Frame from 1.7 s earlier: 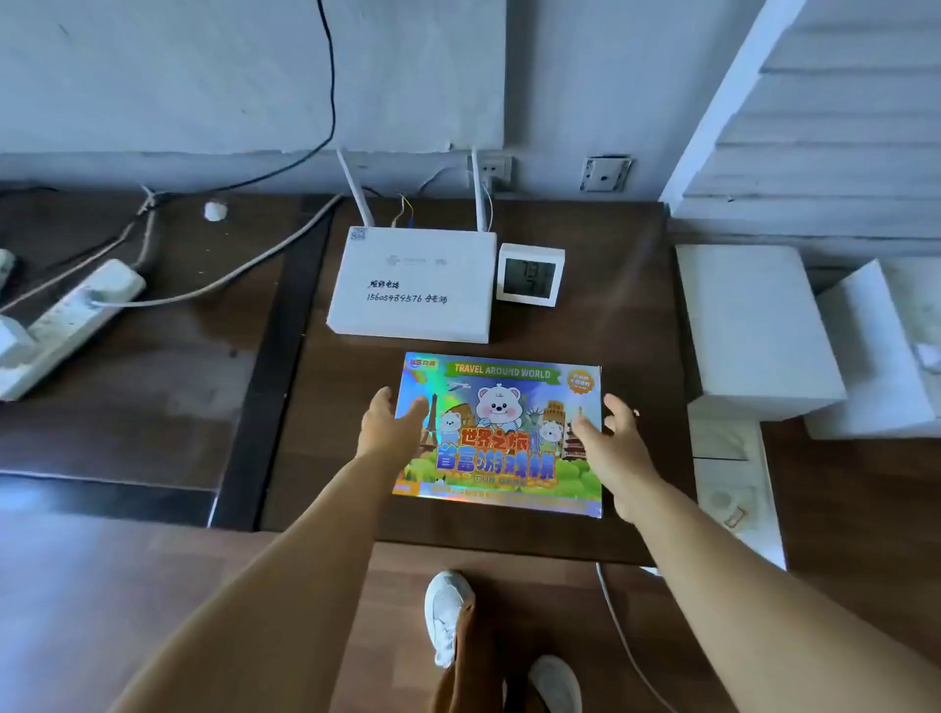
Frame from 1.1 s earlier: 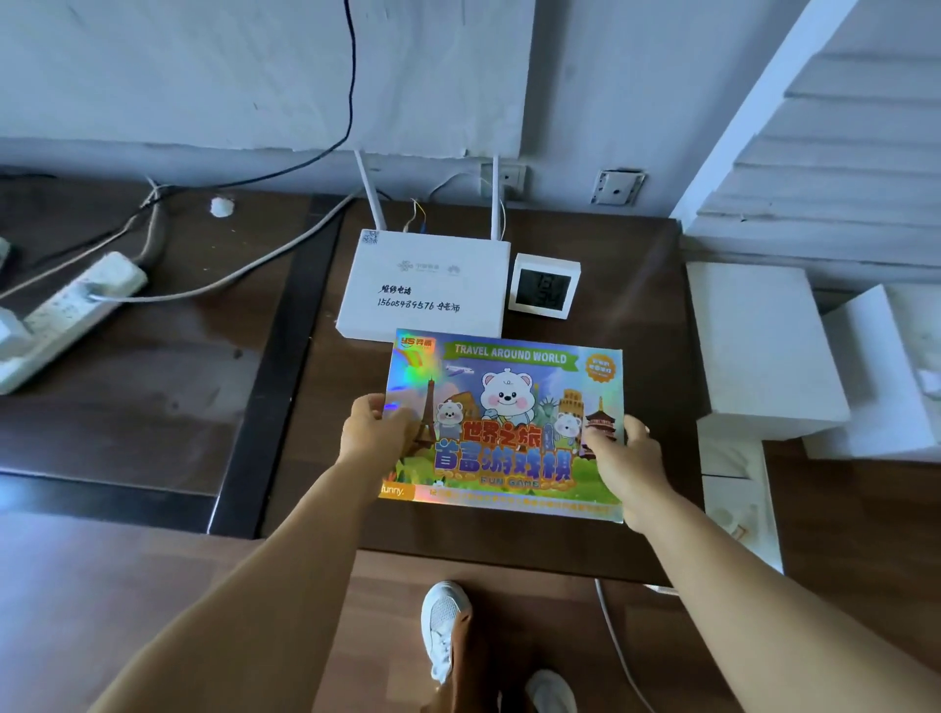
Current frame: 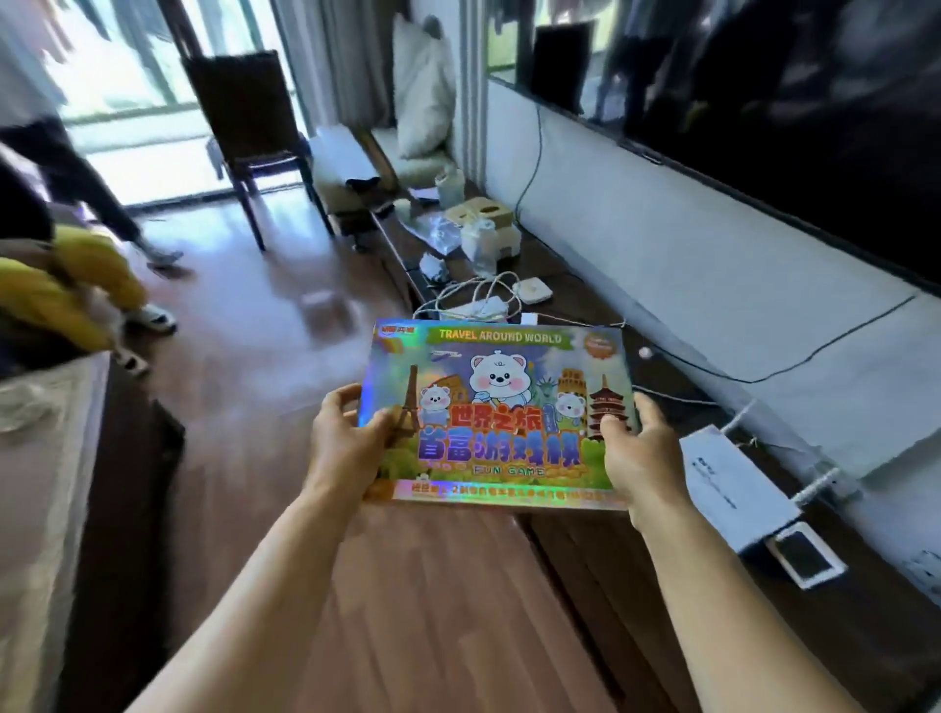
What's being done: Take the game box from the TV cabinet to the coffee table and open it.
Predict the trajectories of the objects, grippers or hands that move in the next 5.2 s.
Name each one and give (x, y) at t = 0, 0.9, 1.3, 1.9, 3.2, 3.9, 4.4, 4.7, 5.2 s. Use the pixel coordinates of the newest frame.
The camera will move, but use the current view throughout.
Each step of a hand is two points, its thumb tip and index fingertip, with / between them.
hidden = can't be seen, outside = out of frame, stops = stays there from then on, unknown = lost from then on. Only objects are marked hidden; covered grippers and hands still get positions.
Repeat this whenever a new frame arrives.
colorful game box: (497, 415) outside hidden hidden hidden hidden outside outside outside
right hand: (611, 409)/(625, 385) outside unknown

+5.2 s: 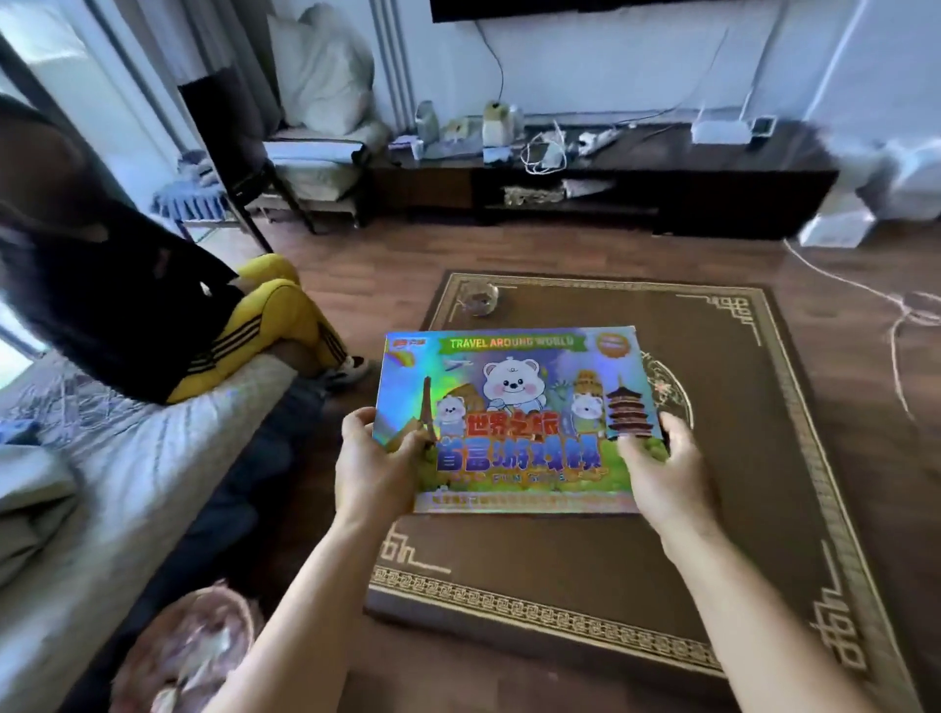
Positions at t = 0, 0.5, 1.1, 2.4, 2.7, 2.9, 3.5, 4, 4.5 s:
colorful game box: (515, 420) (590, 491) (591, 579) (590, 539) (593, 549) (595, 550) (595, 560) (578, 566) (540, 548)
left hand: (425, 430)/(383, 416) (517, 483)/(483, 467) (528, 549)/(510, 520) (531, 528)/(514, 513) (534, 527)/(517, 510) (534, 527)/(519, 509) (535, 532)/(529, 512) (588, 606)/(569, 527) (608, 606)/(606, 548)
right hand: (620, 432)/(643, 409) (672, 516)/(688, 493) (671, 607)/(681, 586) unknown

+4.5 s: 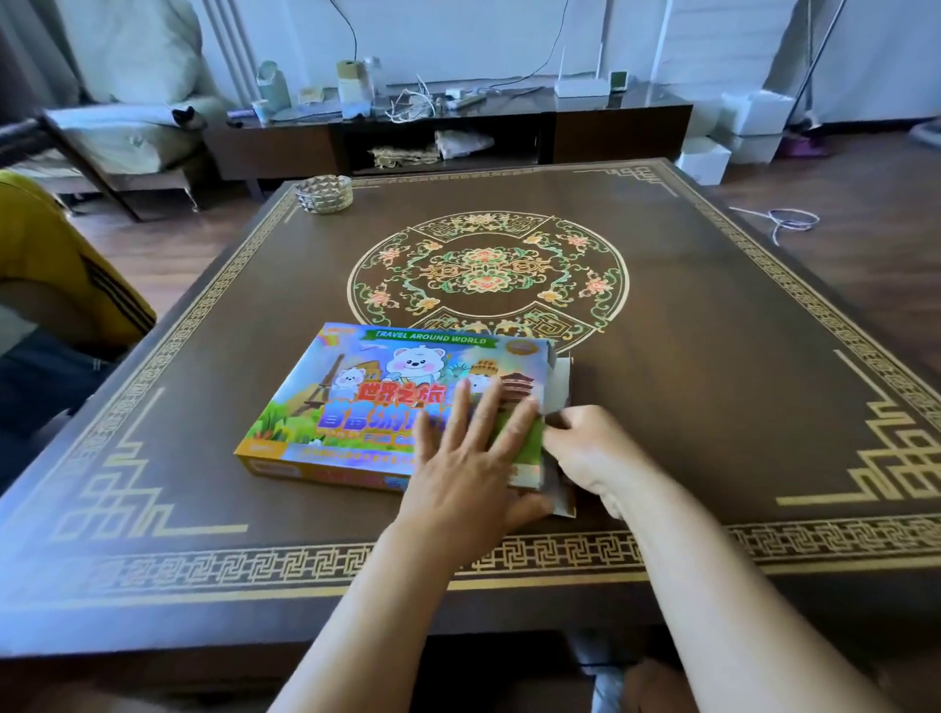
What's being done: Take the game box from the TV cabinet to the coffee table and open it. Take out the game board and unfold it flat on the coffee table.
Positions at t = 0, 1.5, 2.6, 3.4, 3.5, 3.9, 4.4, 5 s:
colorful game box: (407, 406) (413, 409) (336, 422) (256, 423) (253, 419) (253, 455) stops
white plastic tray: hidden (627, 419) (578, 418) (560, 412) (554, 413) (555, 415) (560, 413) (546, 372)
folding paper game board: hidden (616, 397) (563, 399) (565, 395) (560, 396) (558, 398) (562, 397) (550, 359)
left hand: (556, 491)/(534, 390) (495, 478)/(472, 411) (467, 485)/(459, 412) (399, 471)/(412, 436) (386, 475)/(404, 436) (485, 421)/(465, 417) (488, 429)/(454, 384) (447, 372)/(407, 327)
right hand: (531, 423)/(524, 442) (734, 409)/(726, 397) (695, 415)/(689, 388) (696, 407)/(694, 386) (687, 409)/(686, 388) (637, 403)/(648, 392) (644, 411)/(666, 382) (627, 383)/(664, 359)

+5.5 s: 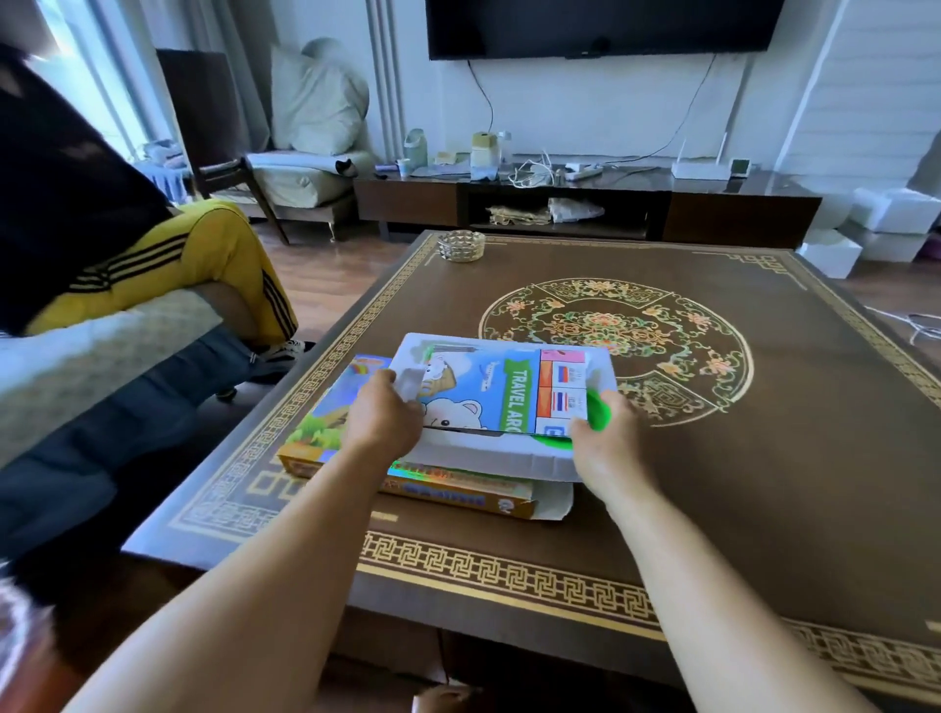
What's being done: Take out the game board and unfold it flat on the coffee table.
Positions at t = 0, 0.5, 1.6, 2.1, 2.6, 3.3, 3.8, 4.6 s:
white plastic tray: (497, 404) (409, 403) (398, 401) stops
folding paper game board: (500, 393) (411, 389) (694, 447) (748, 475) (781, 475) (709, 460) (698, 451) (694, 441)
left hand: (410, 400)/(393, 379) (330, 388)/(337, 408) (654, 475)/(626, 441) (699, 533)/(685, 476) (716, 521)/(688, 493) (764, 546)/(718, 481) (672, 498)/(679, 497) (627, 467)/(637, 493)
right hand: (572, 419)/(587, 399) (474, 410)/(485, 405) (695, 488)/(691, 466) (783, 472)/(785, 494) (834, 459)/(789, 482) (765, 511)/(765, 513) (794, 493)/(780, 507) (841, 536)/(893, 510)

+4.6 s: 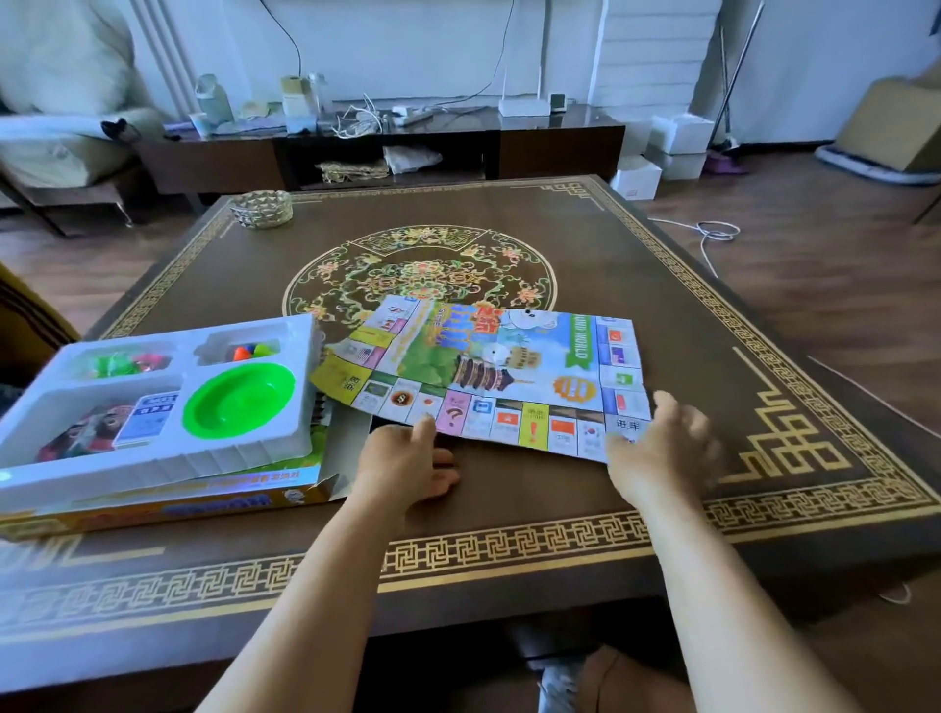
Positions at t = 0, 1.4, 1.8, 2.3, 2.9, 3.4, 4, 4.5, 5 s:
folding paper game board: (493, 375) (538, 397) (534, 423) (537, 417) (604, 326) (552, 283) (536, 396) (609, 404) (567, 419)
left hand: (429, 418)/(443, 441) (569, 555)/(558, 478) (568, 620)/(548, 532) (541, 548)/(529, 562) (541, 361)/(521, 283) (633, 346)/(746, 220) (662, 522)/(635, 440) (635, 479)/(612, 423) (568, 507)/(529, 449)
right hand: (618, 430)/(655, 396) (647, 495)/(609, 431) (644, 510)/(609, 483) (562, 561)/(569, 502) (767, 241)/(709, 208) (857, 308)/(772, 281) (692, 481)/(673, 437) (639, 447)/(638, 413) (609, 470)/(599, 426)

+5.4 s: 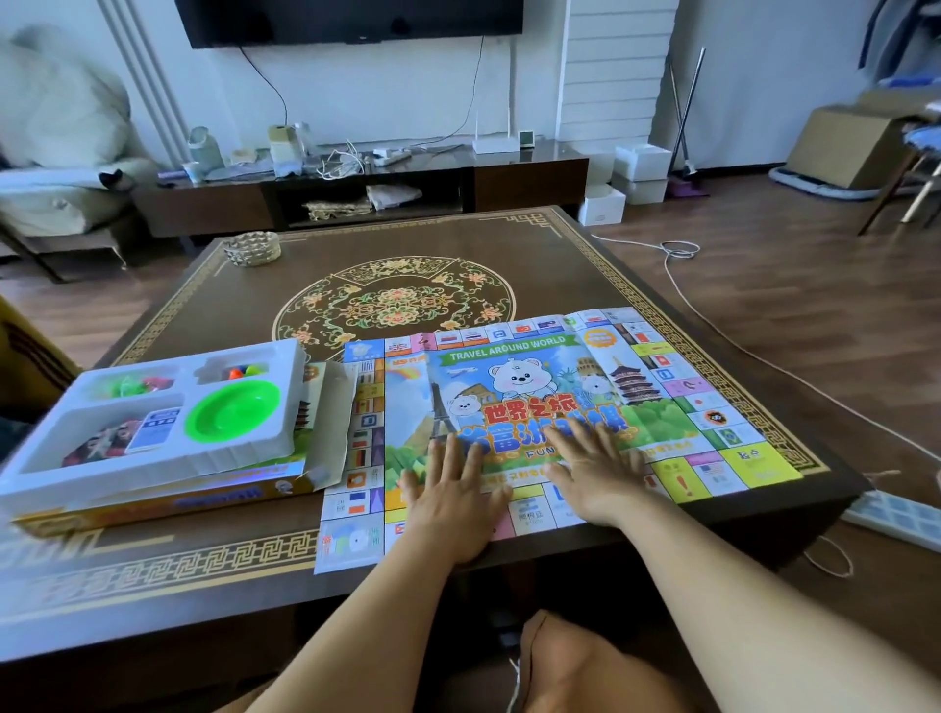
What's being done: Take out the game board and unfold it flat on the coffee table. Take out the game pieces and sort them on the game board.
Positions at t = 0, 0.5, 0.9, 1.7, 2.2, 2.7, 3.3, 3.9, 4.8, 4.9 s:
folding paper game board: (537, 419) (546, 419) (557, 421) stops
small bag of green and pink pieces: (135, 385) (135, 385) (135, 385) (169, 360) (190, 343) (369, 383) (431, 426) (437, 411) (436, 423) (437, 423)
left hand: (506, 481)/(480, 435) (507, 479)/(484, 439) (435, 429)/(440, 417) (141, 379)/(138, 367) (186, 333)/(184, 341) (329, 377)/(333, 371) (427, 405)/(428, 420) (438, 411)/(445, 417) (434, 407)/(436, 423) (431, 405)/(437, 421)
right hand: (546, 457)/(545, 420) (547, 458)/(545, 423) (478, 399)/(483, 406) (198, 387)/(191, 366) (206, 358)/(216, 341) (391, 367)/(384, 368) (433, 416)/(426, 416) (445, 412)/(438, 411) (437, 414)/(431, 429) (445, 412)/(439, 429)

